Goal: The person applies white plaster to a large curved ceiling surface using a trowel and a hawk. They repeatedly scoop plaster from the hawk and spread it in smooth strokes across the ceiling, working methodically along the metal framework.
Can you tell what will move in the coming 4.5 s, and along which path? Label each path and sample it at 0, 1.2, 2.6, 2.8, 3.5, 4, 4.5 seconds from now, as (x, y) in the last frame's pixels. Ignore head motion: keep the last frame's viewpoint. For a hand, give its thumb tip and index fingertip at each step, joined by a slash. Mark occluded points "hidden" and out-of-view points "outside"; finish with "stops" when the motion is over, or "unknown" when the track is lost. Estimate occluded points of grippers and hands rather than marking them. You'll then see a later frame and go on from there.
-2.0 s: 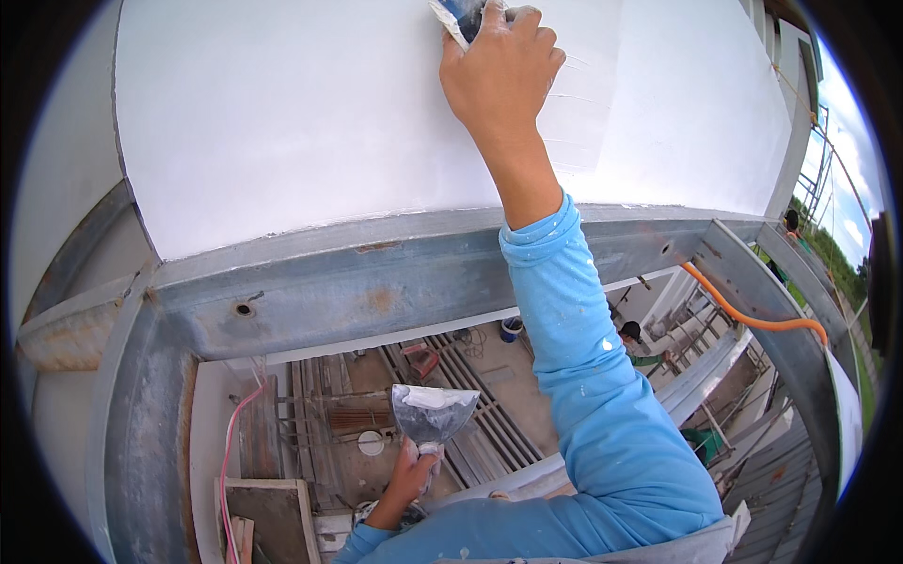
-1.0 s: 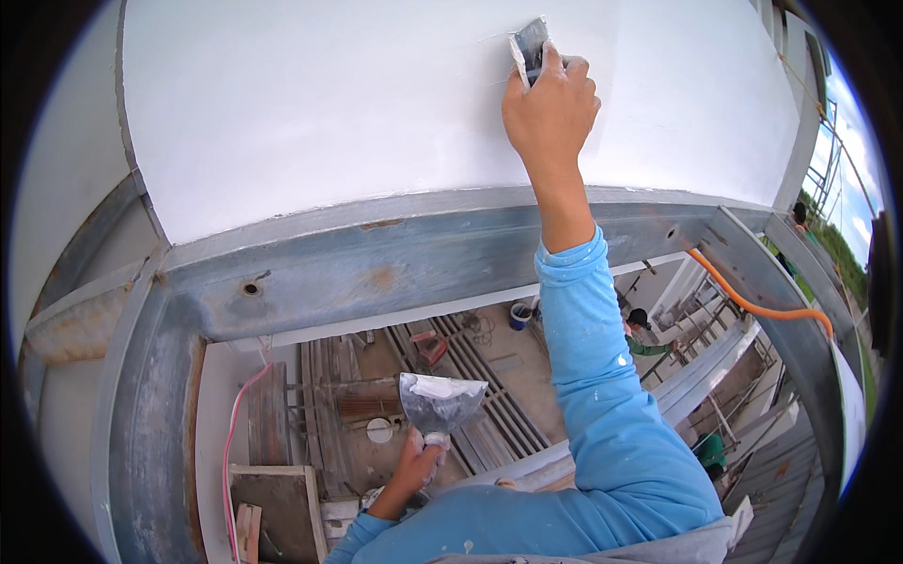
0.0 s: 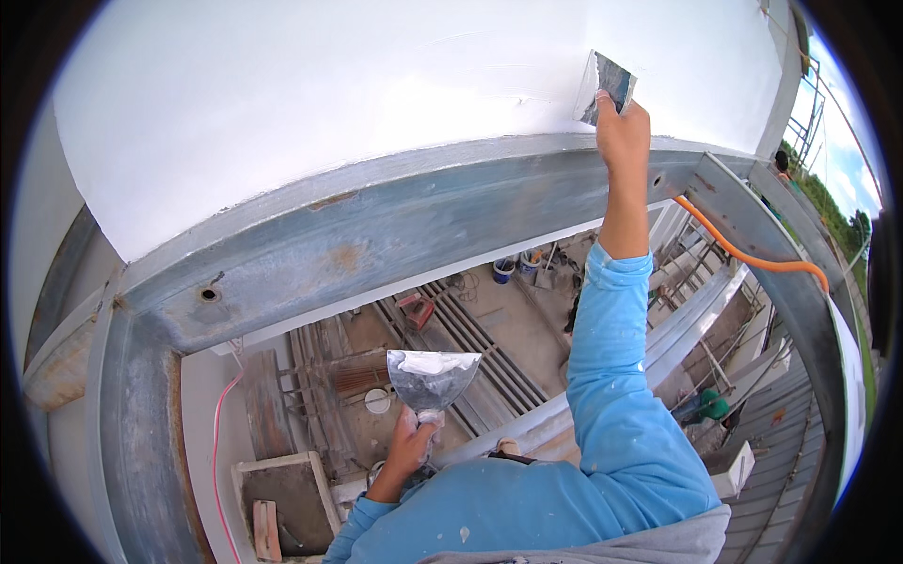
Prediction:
flat rectangular steel scraper with blue grip: (607, 87) (468, 347) (338, 85) (585, 71) (413, 70) (618, 81) (515, 65)
wide rounded putty knife with handle: (430, 379) (418, 391) (414, 387) (393, 398) (402, 392) (394, 392) (405, 387)
left hand: (438, 420)/(432, 399) (398, 417)/(421, 403) (391, 413)/(408, 395) (375, 423)/(393, 408) (382, 417)/(405, 407) (373, 416)/(395, 402) (384, 408)/(405, 400)
right hand: (602, 91)/(602, 97) (479, 357)/(461, 330) (379, 108)/(387, 56) (580, 85)/(576, 89) (403, 121)/(451, 71) (616, 86)/(610, 104) (496, 106)/(540, 75)

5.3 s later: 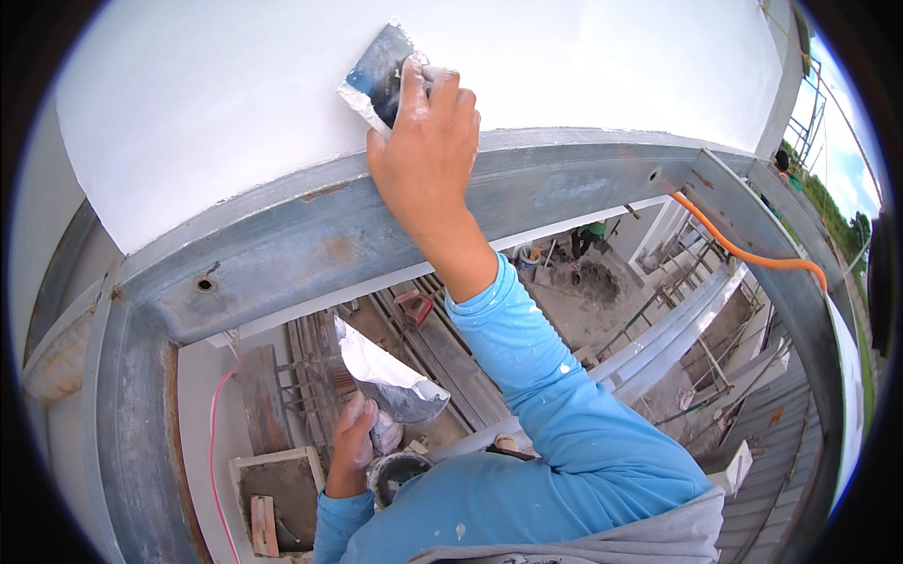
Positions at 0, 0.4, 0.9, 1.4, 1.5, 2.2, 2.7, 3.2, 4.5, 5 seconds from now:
flat rectangular steel scraper with blue grip: (384, 76) (497, 224) (416, 340) (491, 259) (569, 185) (545, 57) (287, 101) (426, 413) (441, 75) (594, 88)
wide rounded putty knife with handle: (389, 375) (339, 360) (358, 370) (364, 368) (370, 372) (390, 390) (370, 391) (378, 395) (391, 359) (379, 362)
left hand: (366, 399)/(385, 386) (375, 388)/(374, 377) (371, 381)/(349, 343) (366, 390)/(359, 354) (370, 394)/(364, 360) (393, 404)/(381, 378) (377, 411)/(367, 387) (364, 416)/(386, 404) (386, 421)/(389, 376) (378, 423)/(381, 377)
right hand: (394, 119)/(423, 66) (504, 246)/(503, 225) (443, 330)/(426, 324) (527, 266)/(507, 248) (590, 195)/(576, 177) (526, 69)/(553, 66) (297, 108)/(346, 82) (449, 409)/(411, 395) (434, 110)/(471, 94) (593, 87)/(592, 94)

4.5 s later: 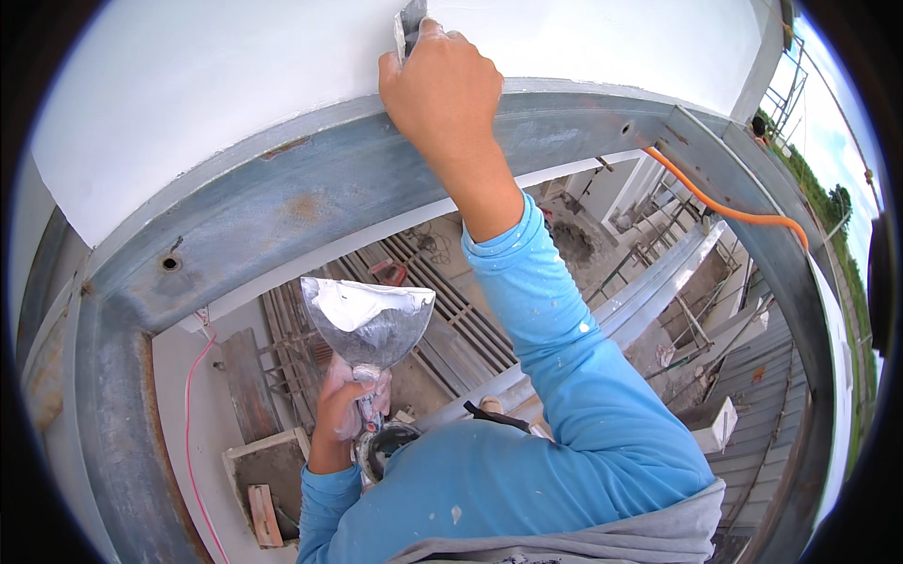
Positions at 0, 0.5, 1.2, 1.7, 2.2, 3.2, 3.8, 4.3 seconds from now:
flat rectangular steel scraper with blue grip: (409, 25) (568, 40) (300, 56) (568, 27) (410, 18) (506, 225) (527, 241) (556, 227)
wide rounded putty knife with handle: (368, 320) (357, 324) (347, 332) (340, 335) (343, 333) (422, 284) (367, 288) (382, 284)
left hand: (368, 386)/(368, 338) (361, 388)/(360, 341) (354, 394)/(348, 347) (348, 394)/(346, 349) (350, 392)/(346, 347) (392, 351)/(410, 296) (386, 334)/(375, 309) (395, 326)/(389, 313)
right hand: (402, 60)/(440, 44) (567, 39)/(565, 47) (283, 90)/(334, 33) (564, 29)/(562, 34) (377, 44)/(439, 8) (507, 258)/(493, 217) (539, 274)/(553, 229) (580, 221)/(592, 215)

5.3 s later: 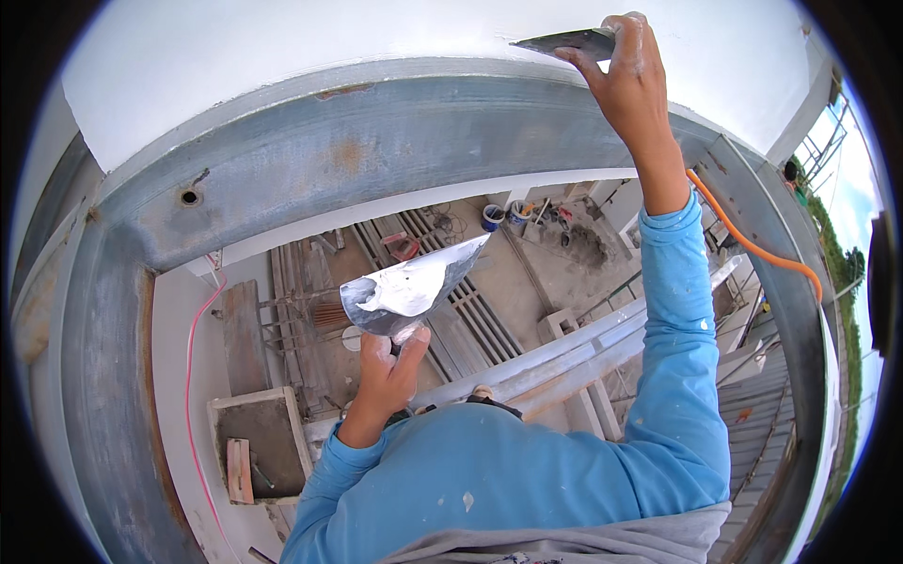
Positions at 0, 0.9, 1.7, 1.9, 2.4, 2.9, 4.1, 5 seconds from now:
flat rectangular steel scraper with blue grip: (569, 44) (549, 38) (498, 28) (493, 32) outside (430, 25) (513, 35) (594, 44)
wide rounded putty knife with handle: (409, 288) (377, 284) (387, 296) (385, 297) (378, 293) (378, 297) (382, 290) (385, 293)
left hand: (421, 333)/(416, 311) (398, 325)/(389, 314) (405, 339)/(392, 320) (402, 339)/(393, 324) (398, 334)/(391, 323) (398, 336)/(393, 332) (395, 327)/(398, 333) (404, 330)/(401, 326)
right hand: (562, 48)/(605, 21) (558, 44)/(578, 12) (514, 41)/outside (499, 44)/outside outside (444, 39)/outside (513, 48)/(527, 1) (584, 56)/(610, 19)

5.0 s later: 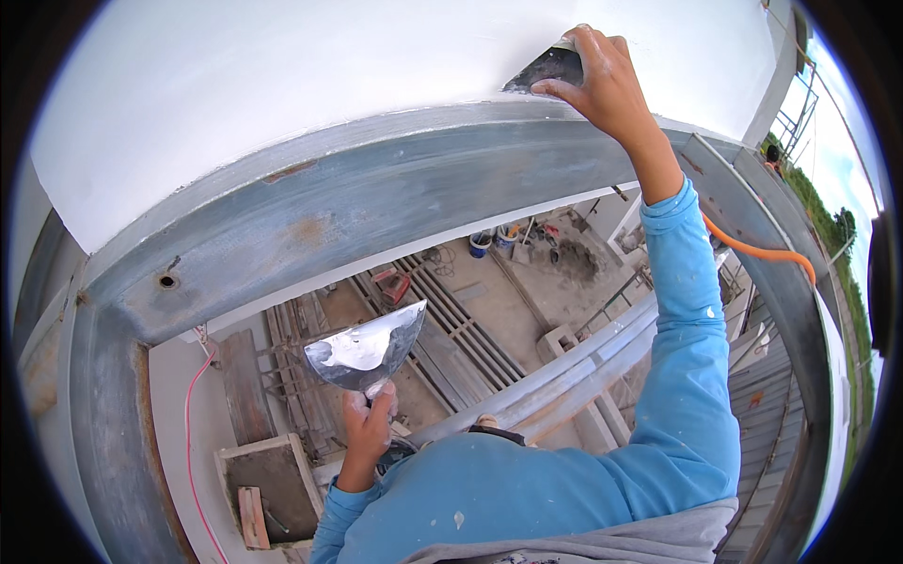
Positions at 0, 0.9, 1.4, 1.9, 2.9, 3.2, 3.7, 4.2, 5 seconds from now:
flat rectangular steel scraper with blue grip: (547, 69) (621, 15) (570, 265) (602, 258) (587, 75) (572, 86) (505, 84) (548, 70) (606, 56)
wide rounded putty knife with handle: (367, 348) (367, 337) (421, 319) (455, 325) (463, 331) (440, 335) (433, 339) (416, 345) (334, 358)
left hand: (389, 383)/(386, 378) (391, 378)/(386, 361) (412, 370)/(417, 341) (441, 365)/(447, 332) (439, 375)/(448, 337) (422, 382)/(429, 346) (412, 388)/(422, 352) (401, 391)/(410, 355) (336, 398)/(348, 374)
right hand: (539, 83)/(561, 39) outside (604, 272)/(605, 238) (597, 284)/(620, 264) (597, 67)/(613, 81) (572, 53)/(582, 76) (492, 41)/(521, 45) (333, 62)/(386, 54) (619, 52)/(612, 67)

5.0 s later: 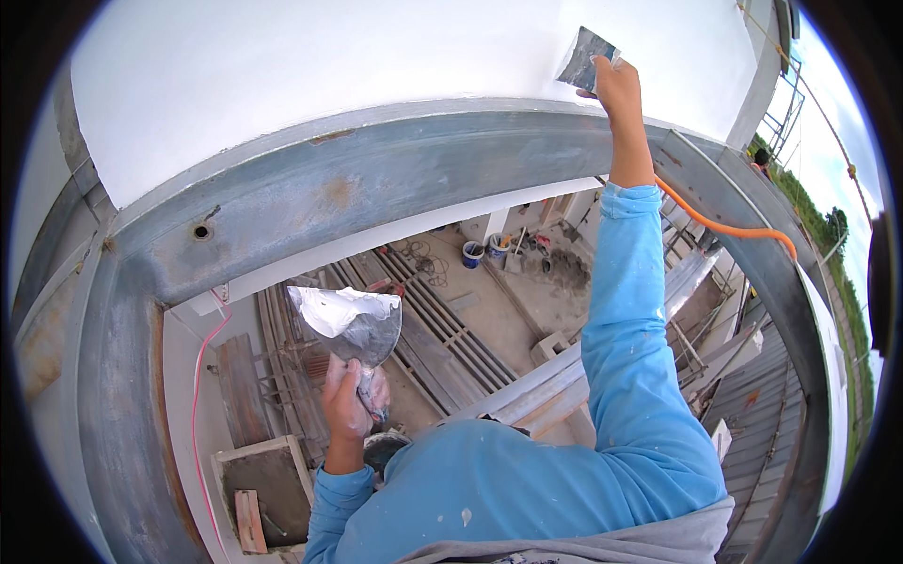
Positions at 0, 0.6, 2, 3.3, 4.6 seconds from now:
flat rectangular steel scraper with blue grip: (586, 61) (391, 34) (518, 51) (569, 44) (475, 24)
wide rounded putty knife with handle: (348, 321) (334, 321) (332, 329) (312, 354) (342, 320)
left hand: (349, 359)/(361, 339) (337, 359)/(343, 334) (336, 365)/(341, 339) (325, 387)/(326, 359) (347, 353)/(355, 333)
right hand: (596, 57)/(591, 70) (371, 72)/(415, 44) (496, 65)/(524, 66) (572, 47)/(570, 41) (475, 54)/(491, 19)

